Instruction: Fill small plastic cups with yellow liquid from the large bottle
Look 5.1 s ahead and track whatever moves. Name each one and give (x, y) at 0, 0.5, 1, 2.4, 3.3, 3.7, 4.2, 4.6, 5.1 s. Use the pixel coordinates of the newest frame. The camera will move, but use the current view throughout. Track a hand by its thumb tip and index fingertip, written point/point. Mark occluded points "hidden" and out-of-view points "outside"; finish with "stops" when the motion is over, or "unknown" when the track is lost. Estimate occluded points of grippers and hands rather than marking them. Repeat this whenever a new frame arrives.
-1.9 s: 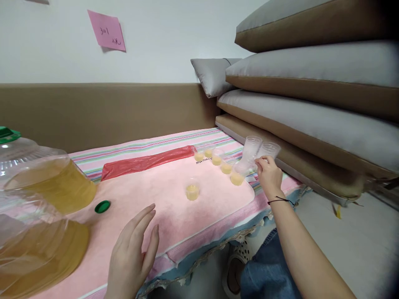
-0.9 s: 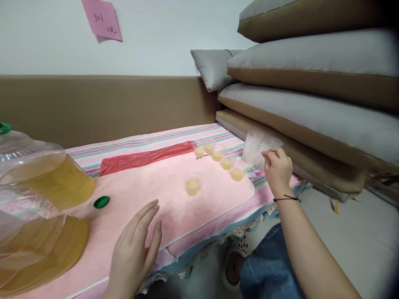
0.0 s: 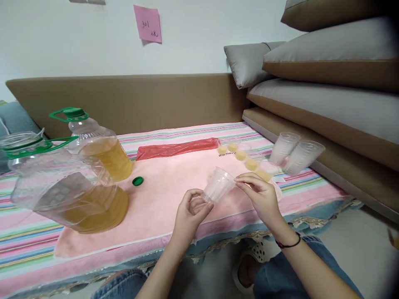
clear plastic cup: (220, 184) (236, 179) (233, 182) (235, 182) (233, 182) (230, 184) stops
clear plastic cup: (215, 189) (200, 183) (204, 183) hidden (280, 174) stops
left hand: (214, 203)/(203, 195) (198, 194)/(190, 189) (203, 199)/(195, 191) (209, 201)/(202, 193) (220, 182)/(209, 168) (215, 180)/(208, 163) (211, 183)/(212, 165) (210, 184)/(215, 166) (209, 184)/(216, 165)
right hand: (238, 181)/(237, 182) (251, 178)/(245, 181) (242, 187)/(239, 177) unknown

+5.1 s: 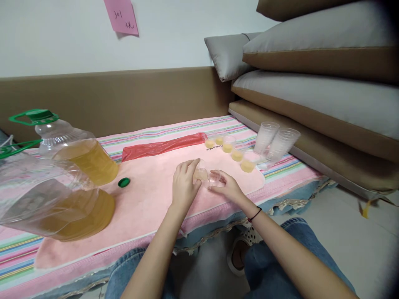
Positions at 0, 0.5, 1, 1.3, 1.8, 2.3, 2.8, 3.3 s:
clear plastic cup with yellow liquid: (200, 174) (200, 174) (192, 172) (204, 156) (212, 147) (214, 148) (214, 149) (215, 152)
clear plastic cup: (214, 179) (214, 179) (217, 175) (220, 174) (222, 172) (221, 171) (222, 170) (216, 175)
left hand: (195, 179)/(200, 160) (195, 179)/(198, 160) (197, 169)/(185, 162) (209, 158)/(199, 149) (219, 150)/(210, 142) (219, 149)/(209, 143) (220, 149)/(212, 144) (192, 158)/(188, 156)
right hand: (208, 187)/(210, 172) (209, 187)/(211, 172) (214, 181)/(217, 167) (218, 181)/(219, 169) (219, 179)/(219, 168) (218, 179)/(218, 168) (219, 178)/(219, 166) (212, 181)/(214, 169)

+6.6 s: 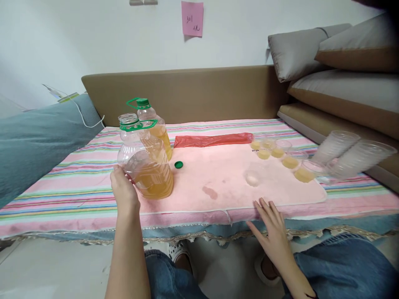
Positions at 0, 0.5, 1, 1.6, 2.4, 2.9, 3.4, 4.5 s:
large uncapped bottle of yellow liquid: (145, 162) (146, 162) (146, 163) (146, 164) (160, 158) (290, 214) (332, 237) (347, 240)
left hand: (114, 165)/(128, 165) (113, 165)/(129, 164) (112, 165)/(129, 165) (113, 165)/(132, 166) (122, 165)/(146, 157) (258, 241)/(252, 174) (316, 239)/(304, 207) (294, 213)/(313, 216)
right hand: (250, 221)/(253, 202) (230, 213)/(229, 206) (220, 196)/(217, 200) (197, 196)/(196, 189) (151, 180)/(176, 143) (302, 239)/(317, 178) (340, 244)/(363, 204) (332, 217)/(337, 181)

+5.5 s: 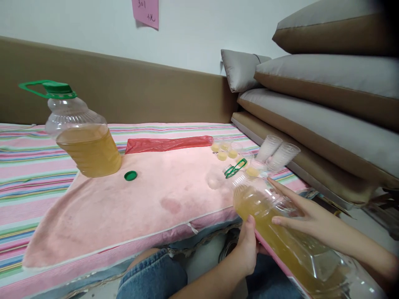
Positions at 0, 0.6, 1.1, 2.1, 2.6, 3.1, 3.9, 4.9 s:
right hand: (271, 214)/(267, 180) (268, 210)/(265, 179) (269, 211)/(266, 177) (268, 212)/(266, 179) (267, 210)/(265, 178) (267, 210)/(267, 178) (268, 211)/(264, 179) (265, 204)/(264, 175)

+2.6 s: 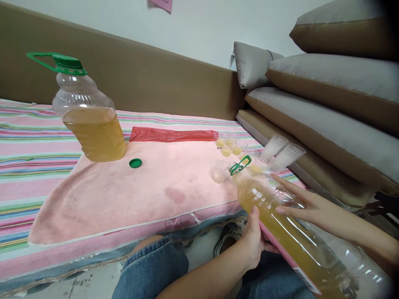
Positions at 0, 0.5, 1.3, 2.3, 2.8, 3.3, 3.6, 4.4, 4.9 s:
large uncapped bottle of yellow liquid: (295, 228) (295, 227) (295, 227) (290, 221) (261, 200) (154, 169) (110, 166) (85, 164) (85, 164)
left hand: (251, 204)/(274, 211) (252, 204)/(273, 210) (252, 204)/(271, 209) (250, 197)/(266, 204) (251, 210)/(237, 171) (126, 205)/(127, 160) (58, 180)/(82, 156) (55, 171)/outside (225, 182)/(213, 166)
right hand: (274, 204)/(271, 174) (273, 204)/(272, 175) (274, 205)/(270, 176) (272, 198)/(270, 171) (264, 217)/(293, 168) unknown

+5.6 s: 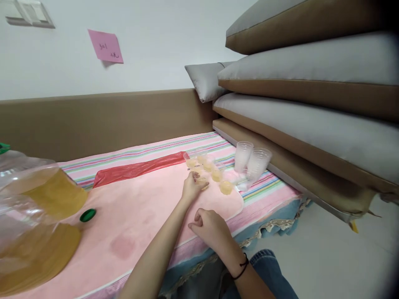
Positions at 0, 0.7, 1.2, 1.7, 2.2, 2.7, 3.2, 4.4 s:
clear plastic cup: (241, 183) (241, 183) (243, 182) (256, 171) (173, 212) (161, 227) (170, 227) (130, 249)
large uncapped bottle of yellow liquid: (31, 245) (31, 245) (31, 245) (31, 245) (31, 245) (31, 245) (31, 245) (43, 237)
left hand: (208, 183)/(199, 176) (210, 180)/(199, 174) (211, 179)/(197, 173) (213, 185)/(200, 176) (154, 209)/(158, 210) (83, 233)/(102, 233) outside outside
right hand: (194, 224)/(196, 223) (208, 210)/(213, 215) (253, 184)/(250, 181) (259, 181)/(255, 180) (184, 212)/(181, 216) (170, 229)/(164, 231) (165, 246)/(183, 198) outside/(49, 227)

